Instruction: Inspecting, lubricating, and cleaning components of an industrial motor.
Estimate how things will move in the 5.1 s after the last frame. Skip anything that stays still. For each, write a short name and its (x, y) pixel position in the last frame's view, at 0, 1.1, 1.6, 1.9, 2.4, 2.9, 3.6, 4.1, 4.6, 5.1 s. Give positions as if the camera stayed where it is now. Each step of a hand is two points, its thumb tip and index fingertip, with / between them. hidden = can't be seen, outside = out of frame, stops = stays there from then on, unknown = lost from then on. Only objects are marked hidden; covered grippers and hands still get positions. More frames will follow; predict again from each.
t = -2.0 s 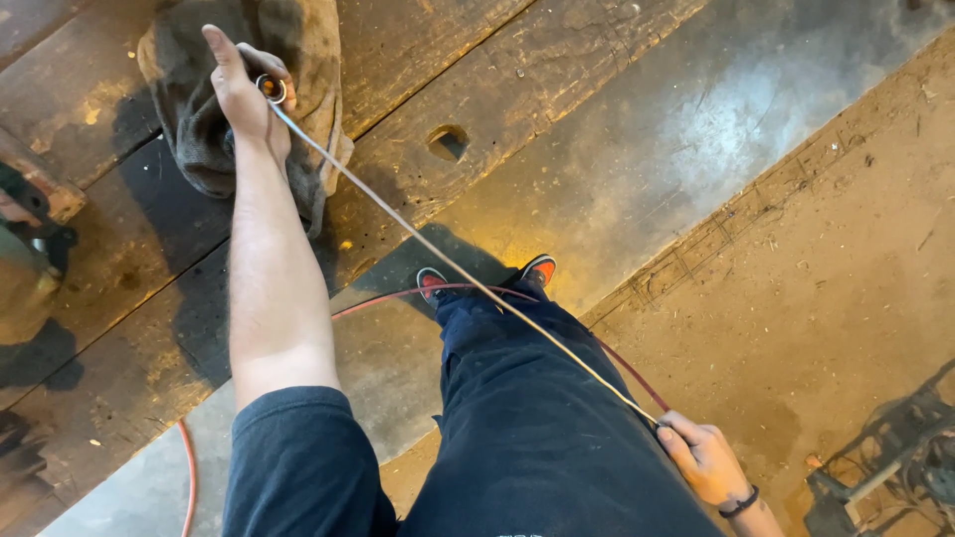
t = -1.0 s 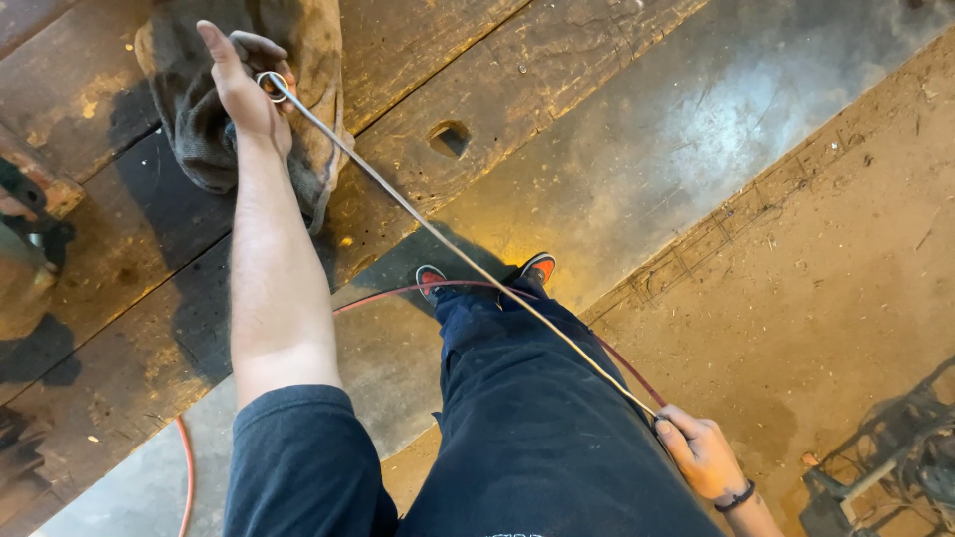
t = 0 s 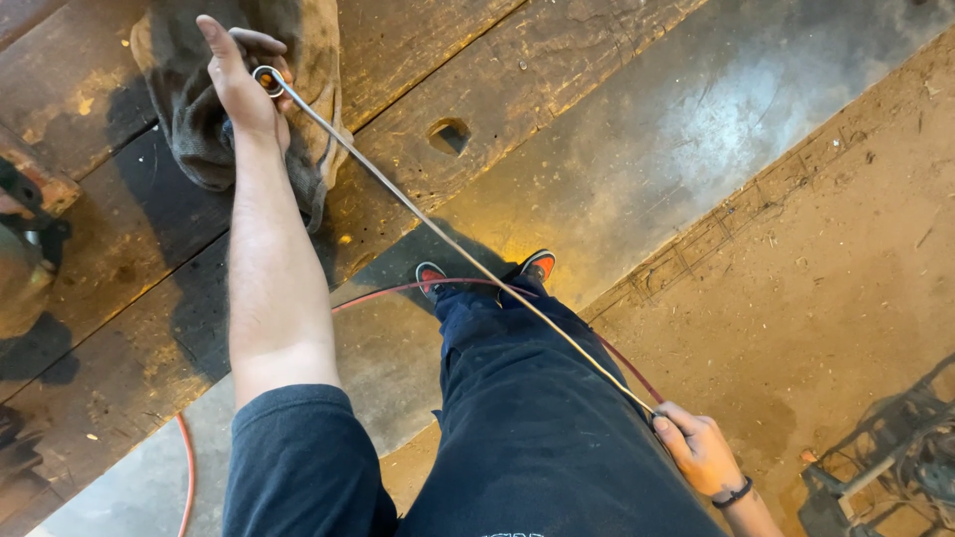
air blow gun with long metal wand: (475, 261) (469, 275) (468, 269) (472, 260) (469, 254) (466, 259) (473, 258) (477, 279) (475, 251) (470, 200)
dirty gray rag: (243, 98) (243, 98) (243, 99) (245, 97) (242, 99) (242, 96) (241, 82) (228, 52) (184, 24) outside
metal sleeve ring: (267, 81) (265, 79) (271, 82) (269, 64) (258, 49) hidden hidden hidden hidden hidden
red air hose: (477, 280) (480, 281) (478, 280) (478, 280) (477, 280) (477, 278) (479, 280) (491, 272) (486, 268) (487, 257)
left hand: (202, 30)/(276, 51) (196, 30)/(270, 60) (203, 30)/(275, 61) (268, 54)/(269, 46) (235, 21)/(252, 31) (245, 26)/(254, 32) (264, 32)/(246, 27) (135, 50)/(129, 40) (153, 78)/(136, 49) outside
right hand: (657, 418)/(657, 431) (656, 426)/(657, 438) (656, 423)/(656, 434) (657, 420)/(655, 432) (657, 416)/(658, 432) (649, 409)/(651, 425) (658, 409)/(659, 424) (654, 414)/(650, 423) (656, 395)/(663, 415) (615, 362)/(617, 380)

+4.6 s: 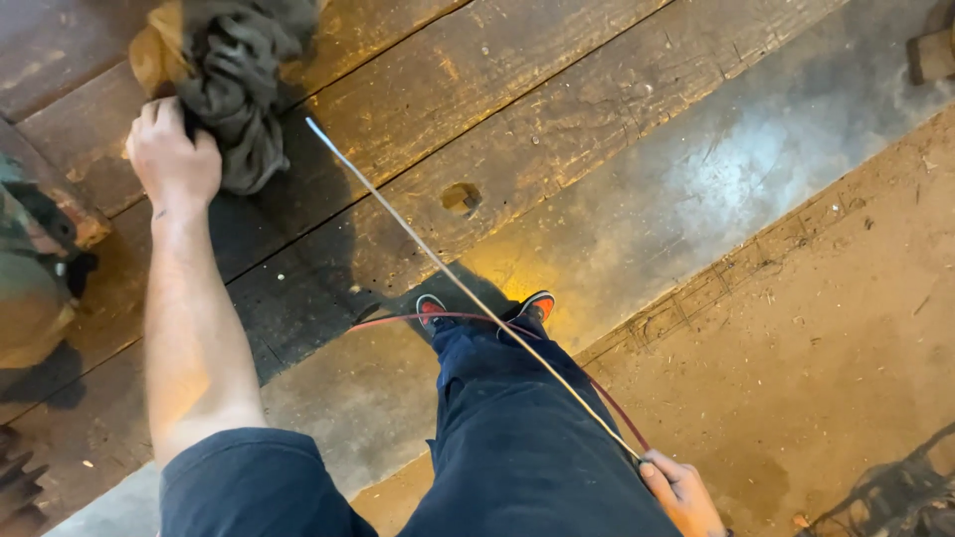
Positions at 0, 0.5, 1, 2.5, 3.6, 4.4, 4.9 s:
air blow gun with long metal wand: (476, 300) (477, 257) (440, 205) (429, 314) (430, 369) (370, 258) (375, 280)
dirty gray rag: (227, 82) (223, 28) (209, 44) (200, 63) stops
red air hose: (485, 318) (487, 309) (483, 296) (506, 327) (601, 436) (585, 211) hidden
left hand: (192, 128)/(180, 102) (247, 13)/outside (138, 53)/(106, 53) (411, 331)/(375, 304) (402, 479)/(376, 518) (319, 285)/(314, 265) (330, 308)/(322, 292)
right hand: (641, 461)/(648, 482) (603, 426)/(604, 444) (571, 349)/(570, 371) (652, 479)/(642, 455) (731, 291)/(736, 254) (434, 296)/(425, 273) outside

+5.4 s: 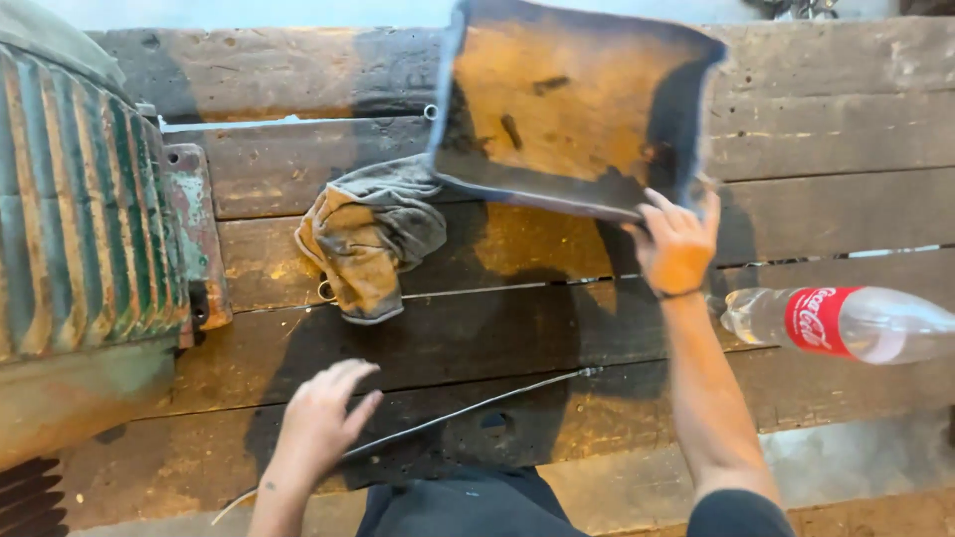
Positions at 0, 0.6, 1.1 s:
metal sleeve ring: (327, 291) (328, 296) (285, 436)
blue plastic parts tray: (571, 113) (688, 133) (688, 140)
left hand: (376, 396)/(373, 368) (341, 301)/(322, 264) (303, 431)/(286, 410)
right hand: (621, 222)/(639, 213) (593, 204)/(593, 183) (415, 130)/(423, 98)

